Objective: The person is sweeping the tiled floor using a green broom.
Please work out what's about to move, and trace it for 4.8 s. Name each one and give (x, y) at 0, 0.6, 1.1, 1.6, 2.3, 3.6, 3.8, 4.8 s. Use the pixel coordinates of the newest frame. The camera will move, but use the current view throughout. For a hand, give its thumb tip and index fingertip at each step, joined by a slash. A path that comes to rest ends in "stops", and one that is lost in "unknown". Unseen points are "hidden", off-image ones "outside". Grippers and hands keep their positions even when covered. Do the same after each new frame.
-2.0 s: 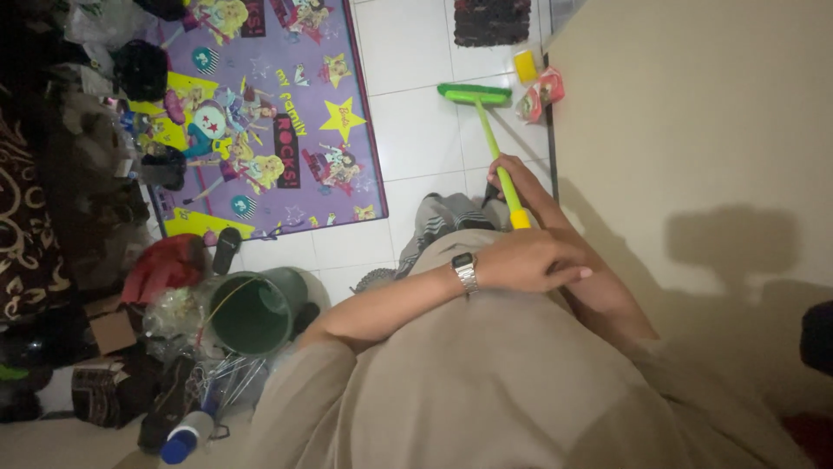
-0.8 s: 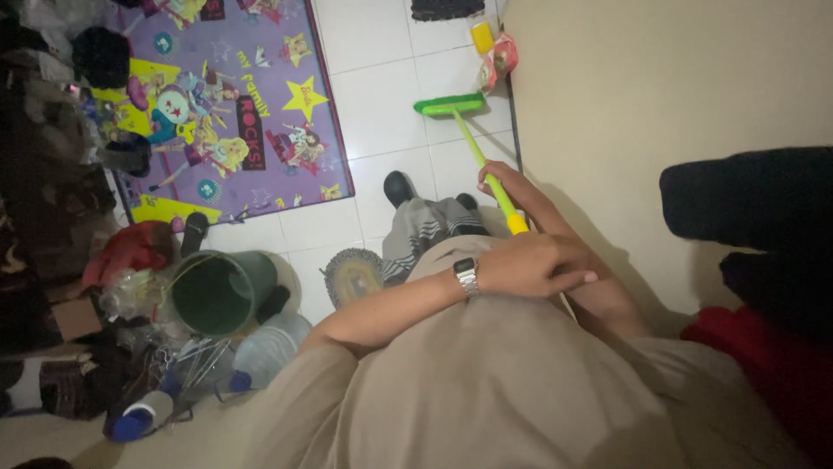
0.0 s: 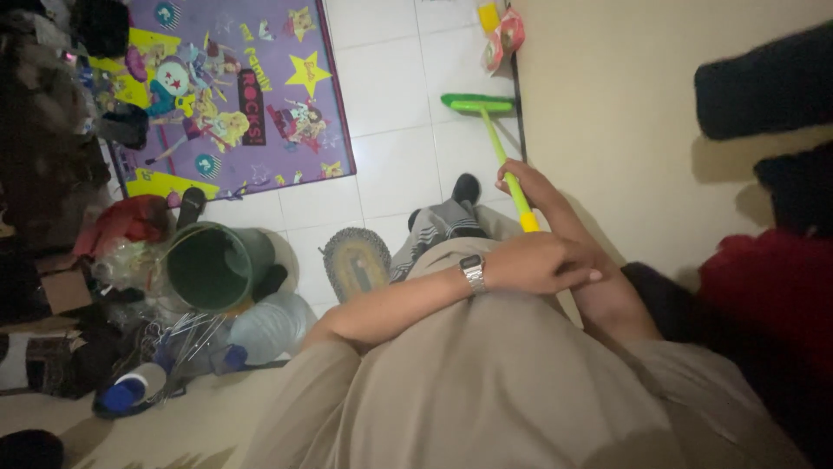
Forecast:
green broom: (498, 147) (499, 192) (512, 210) (518, 233) (484, 270) (505, 313) (491, 312) (496, 355)
left hand: (595, 280)/(594, 272) (576, 345)/(583, 336) (605, 364)/(597, 351) (611, 386)/(603, 374) (506, 451)/(517, 433) outside outside outside
right hand: (496, 185)/(501, 180) (492, 221)/(497, 215) (503, 235)/(509, 231) (506, 255)/(512, 248) (470, 282)/(477, 278) (476, 320)/(481, 319) (464, 311)/(471, 310) (461, 344)/(467, 345)

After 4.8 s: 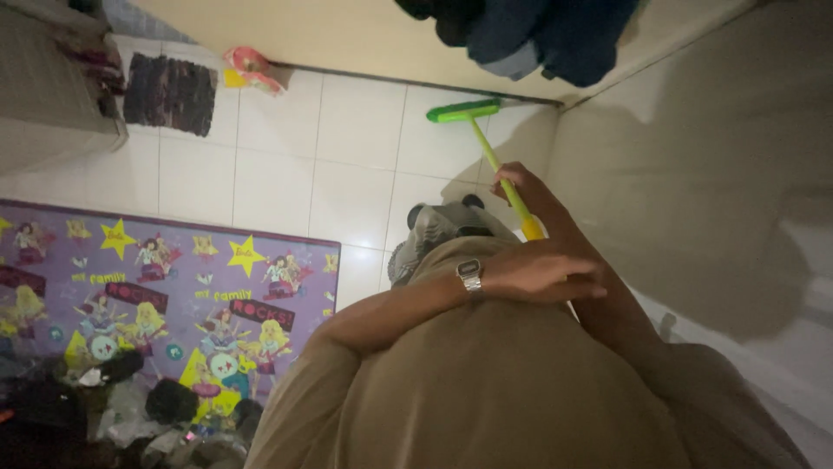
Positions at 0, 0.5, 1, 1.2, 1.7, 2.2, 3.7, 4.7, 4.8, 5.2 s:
green broom: (489, 152) (525, 152) (499, 160) (472, 157) (447, 165) (452, 166) (366, 146) (357, 97) (370, 96) (432, 108)
left hand: (590, 295)/(586, 287) (611, 310)/(608, 300) (500, 301)/(506, 292) (460, 278)/(465, 273) (419, 279)/(430, 274) (391, 232)/(407, 248) (247, 181)/(267, 204) (232, 112)/(229, 132) (258, 120)/(252, 137) (335, 116)/(324, 143)
right hand: (491, 189)/(496, 183) (510, 192)/(519, 185) (479, 189)/(489, 187) (458, 179)/(466, 180) (437, 186)/(445, 182) (430, 185)/(439, 180) (358, 157)/(365, 156) (354, 118)/(356, 113) (363, 112)/(365, 109) (413, 125)/(418, 120)

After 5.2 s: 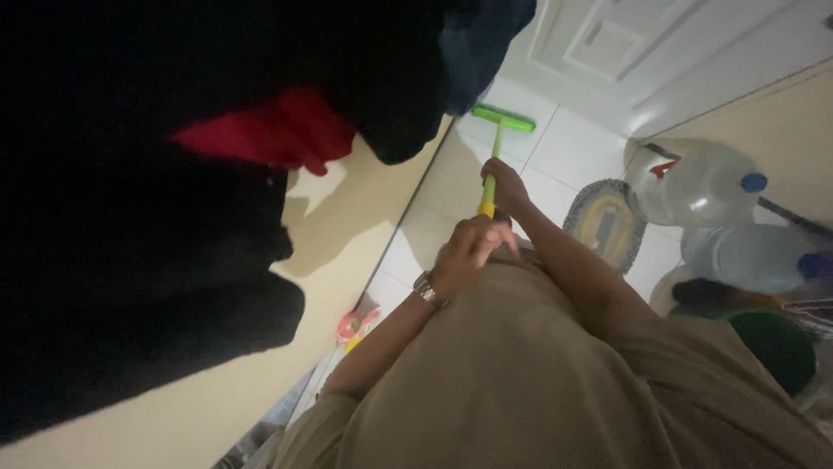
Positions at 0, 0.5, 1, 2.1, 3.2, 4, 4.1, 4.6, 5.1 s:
green broom: (496, 150) (515, 108) (499, 130) (428, 252) (427, 312) (445, 255) (457, 237) (514, 154) (528, 150)
left hand: (496, 226)/(508, 251) (526, 183)/(528, 200) (506, 203)/(515, 227) (410, 368)/(430, 371) (420, 413)/(409, 410) (434, 383)/(412, 378) (449, 363)/(420, 357) (538, 273)/(508, 273) (551, 273)/(524, 273)
right hand: (486, 183)/(484, 177) (500, 146)/(500, 141) (488, 163)/(486, 159) (436, 254)/(433, 253) (432, 282)/(430, 278) (446, 248)/(445, 240) (456, 233)/(455, 226) (501, 173)/(501, 165) (509, 172)/(511, 167)

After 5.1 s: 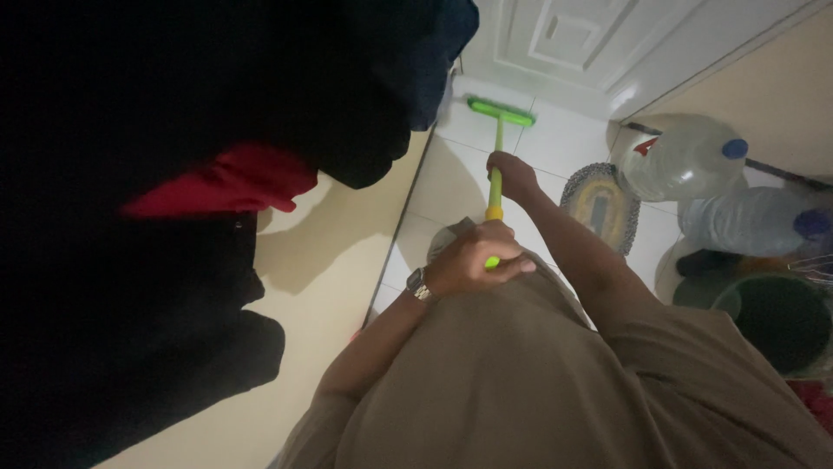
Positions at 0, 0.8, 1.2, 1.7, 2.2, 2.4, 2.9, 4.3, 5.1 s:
green broom: (498, 151) (440, 283) (435, 313) (471, 273) (548, 202) (573, 179) (577, 175) (514, 328) (599, 228)
left hand: (530, 270)/(506, 273) (443, 431)/(421, 417) outside/(413, 456) (482, 424)/(460, 410) (604, 345)/(583, 335) (639, 318)/(601, 312) (651, 311)/(625, 314) outside (681, 366)/(644, 359)
right hand: (489, 173)/(490, 167) (447, 283)/(446, 279) (442, 304)/(443, 298) (477, 267)/(476, 262) (537, 212)/(536, 205) (558, 194)/(555, 188) (555, 192)/(555, 184) (505, 316)/(504, 310) (568, 231)/(570, 227)

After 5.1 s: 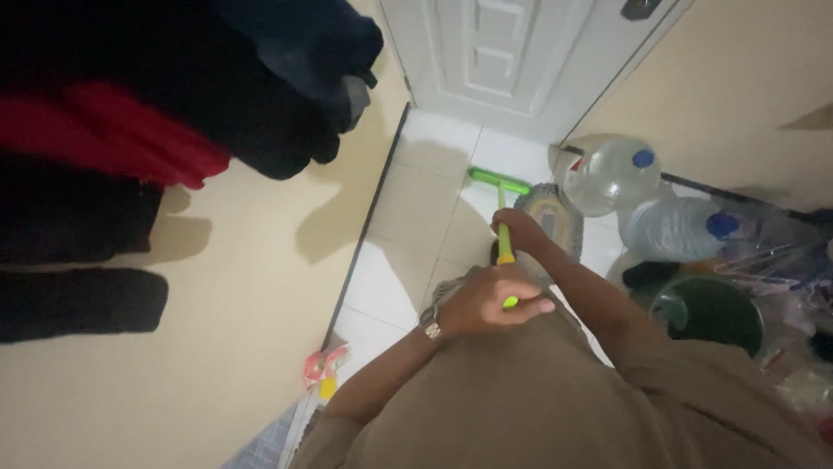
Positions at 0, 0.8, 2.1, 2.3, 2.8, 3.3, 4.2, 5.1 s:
green broom: (502, 212) (532, 152) (413, 293) (421, 284) (482, 198) (521, 153) (458, 248) (415, 300)
left hand: (548, 312)/(524, 313) (585, 240)/(561, 248) (425, 413)/(411, 404) (434, 405)/(415, 395) (516, 312)/(504, 311) (585, 248)/(564, 255) (488, 380)/(464, 383) (428, 451)/(402, 445)
right hand: (494, 228)/(495, 225) (521, 184)/(520, 180) (429, 295)/(424, 287) (433, 286)/(428, 278) (482, 215)/(479, 211) (511, 184)/(509, 178) (459, 257)/(457, 253) (428, 299)/(428, 296)

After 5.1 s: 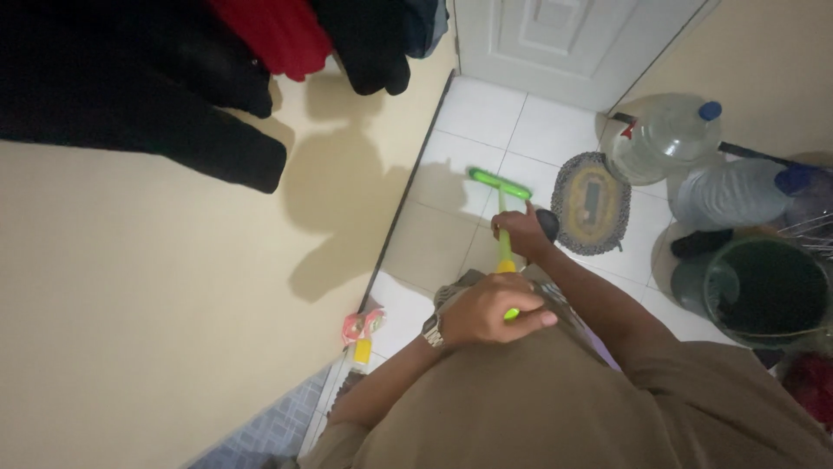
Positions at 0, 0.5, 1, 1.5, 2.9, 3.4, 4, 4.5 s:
green broom: (502, 215) (558, 135) (598, 71) (586, 89) (500, 203) (571, 110) (596, 82) (527, 153)
left hand: (551, 324)/(515, 327) (619, 222)/(604, 225) (675, 142)/(650, 160) (662, 148)/(630, 168) (569, 301)/(533, 303) (660, 187)/(630, 200) (685, 154)/(659, 165) (583, 245)/(548, 247)
right hand: (497, 235)/(497, 232) (543, 170)/(541, 168) (573, 121)/(571, 117) (559, 131)/(559, 128) (494, 226)/(493, 221) (551, 154)/(551, 152) (574, 128)/(573, 126) (519, 184)/(518, 183)

